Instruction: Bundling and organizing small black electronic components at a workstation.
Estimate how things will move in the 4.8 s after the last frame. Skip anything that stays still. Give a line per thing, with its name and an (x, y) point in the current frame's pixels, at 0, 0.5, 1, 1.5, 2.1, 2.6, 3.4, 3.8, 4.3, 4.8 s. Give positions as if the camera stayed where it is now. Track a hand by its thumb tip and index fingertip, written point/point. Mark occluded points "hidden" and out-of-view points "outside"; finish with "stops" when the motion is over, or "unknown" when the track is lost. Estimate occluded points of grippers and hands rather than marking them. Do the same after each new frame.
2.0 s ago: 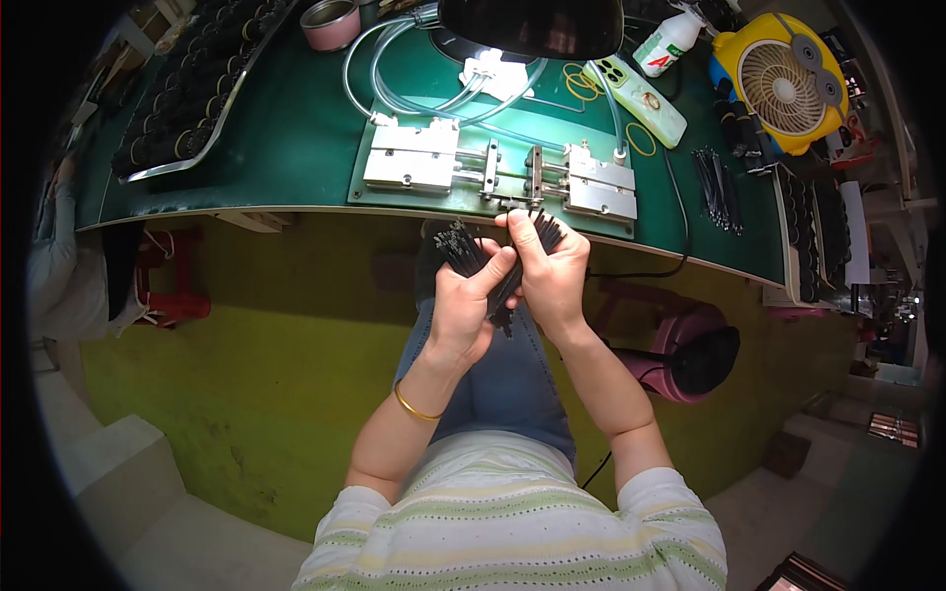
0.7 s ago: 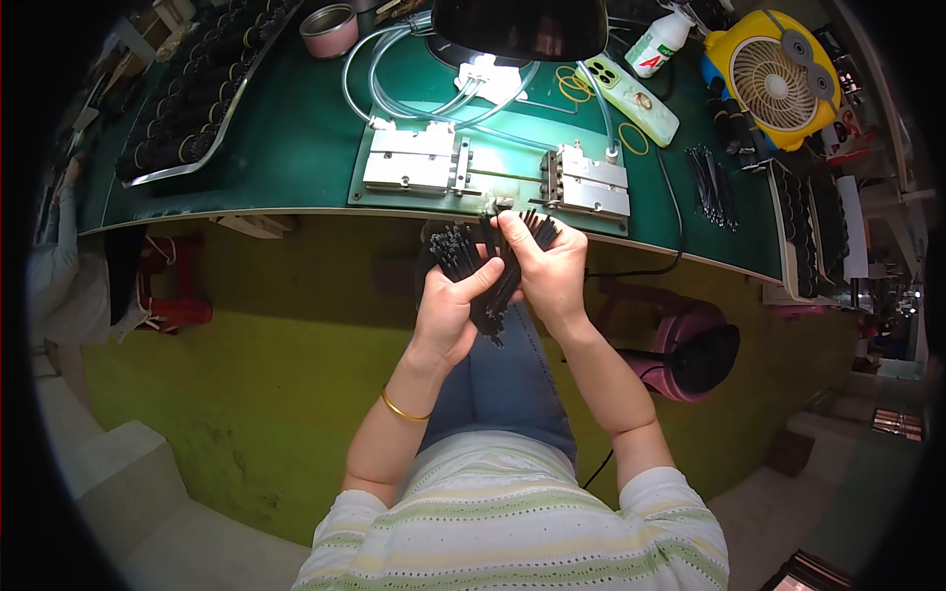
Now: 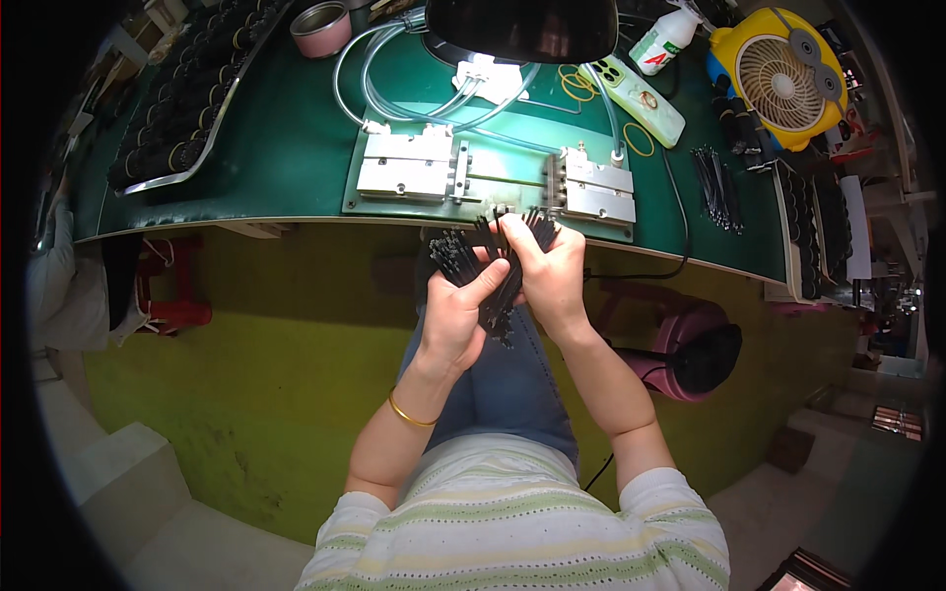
bundle of thin black wires: (463, 267) (458, 269) (458, 269) (461, 268) (458, 266) (461, 267) (460, 266) (458, 268) (461, 265) (448, 332)
bundle of thin black wires: (525, 254) (525, 256) (525, 255) (526, 253) (525, 254) (526, 254) (526, 253) (523, 259) (526, 251) (553, 376)
left hand: (501, 263)/(505, 255) (499, 265)/(504, 253) (499, 267)/(504, 255) (500, 264)/(504, 257) (501, 264)/(504, 257) (501, 264)/(503, 258) (502, 264)/(502, 259) (501, 266)/(501, 262) (505, 263)/(506, 260) (486, 338)/(486, 326)
right hand: (508, 219)/(494, 232) (507, 222)/(498, 239) (510, 221)/(497, 234) (511, 222)/(501, 238) (511, 220)/(498, 233) (511, 220)/(501, 236) (512, 220)/(502, 233) (509, 221)/(498, 236) (511, 216)/(504, 237) (525, 348)/(525, 367)

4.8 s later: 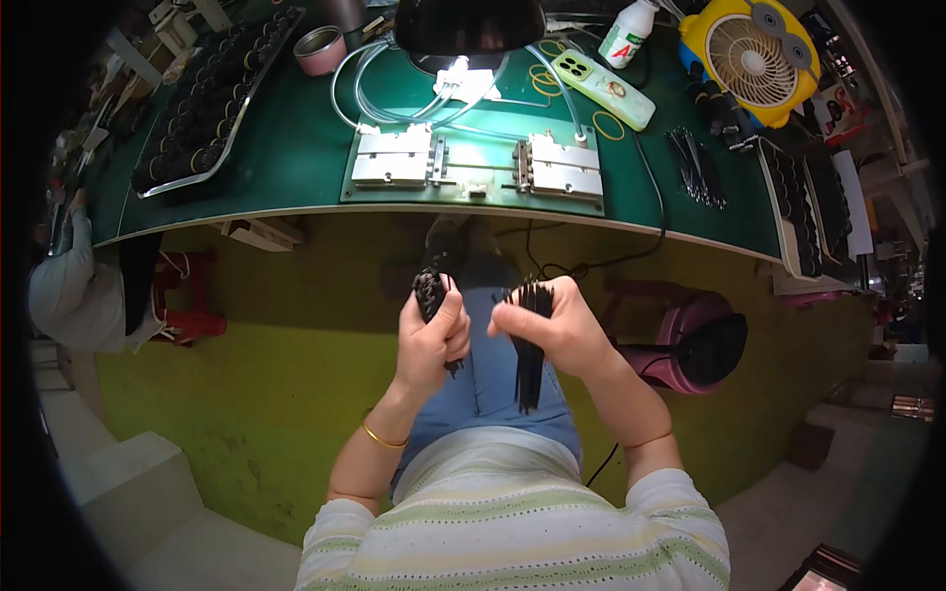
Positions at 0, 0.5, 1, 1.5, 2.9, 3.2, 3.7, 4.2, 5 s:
bundle of thin black wires: (433, 303) (443, 370) (436, 385) (440, 387) (444, 365) (436, 367) (440, 371) (492, 400) (486, 368)
bundle of thin black wires: (529, 337) (553, 407) (554, 410) (560, 413) (552, 402) (557, 409) (557, 414) (718, 139) hidden
left hand: (468, 307)/(468, 297) (496, 378)/(502, 368) (502, 376)/(495, 371) (504, 387)/(491, 380) (508, 363)/(506, 353) (504, 365)/(501, 354) (509, 377)/(501, 367) (518, 398)/(523, 392) (507, 388)/(514, 394)
right hand: (500, 309)/(502, 329) (514, 403)/(518, 410) (522, 386)/(517, 408) (525, 393)/(521, 417) (527, 368)/(520, 390) (528, 373)/(523, 404) (528, 382)/(525, 411) (693, 133)/(706, 156) (461, 379)/(445, 385)

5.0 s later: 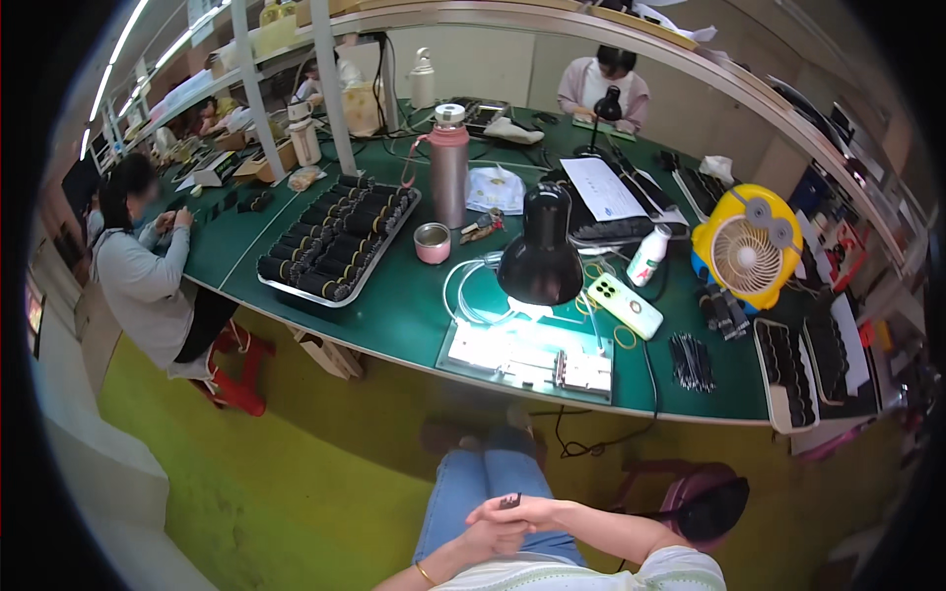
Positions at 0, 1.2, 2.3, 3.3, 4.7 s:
bundle of thin black wires: (508, 505) (489, 466) (508, 416) stops
left hand: (521, 522)/(526, 528) (508, 477)/(509, 473) (524, 421)/(527, 415) (524, 422)/(527, 413) (527, 417)/(527, 407)
right hand: (488, 509)/(473, 513) (493, 456)/(500, 459) (531, 392)/(521, 397) stops

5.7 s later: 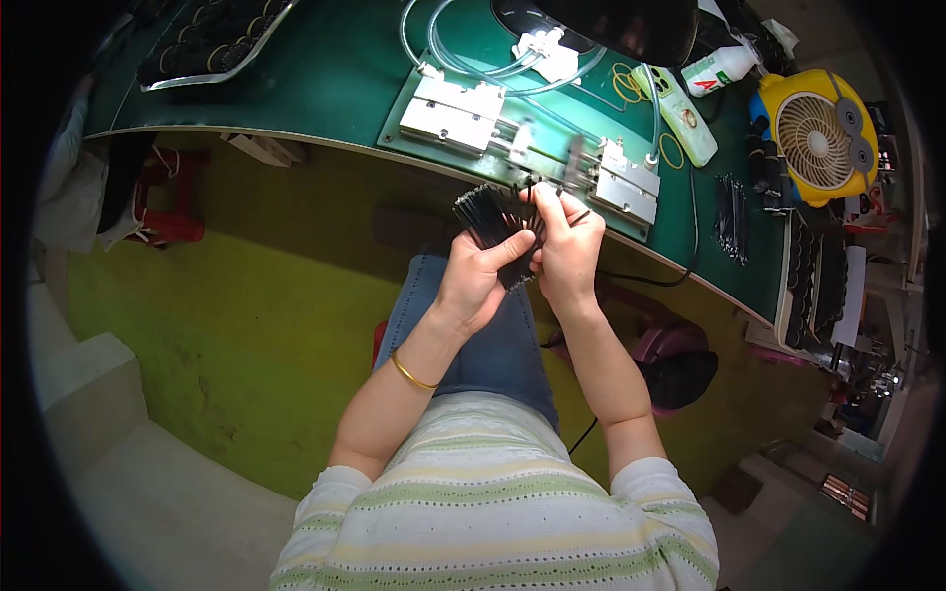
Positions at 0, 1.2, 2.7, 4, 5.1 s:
left hand: (525, 235)/(526, 214) (529, 237)/(523, 233) (523, 241)/(527, 235) (521, 233)/(524, 222) (520, 234)/(522, 223)

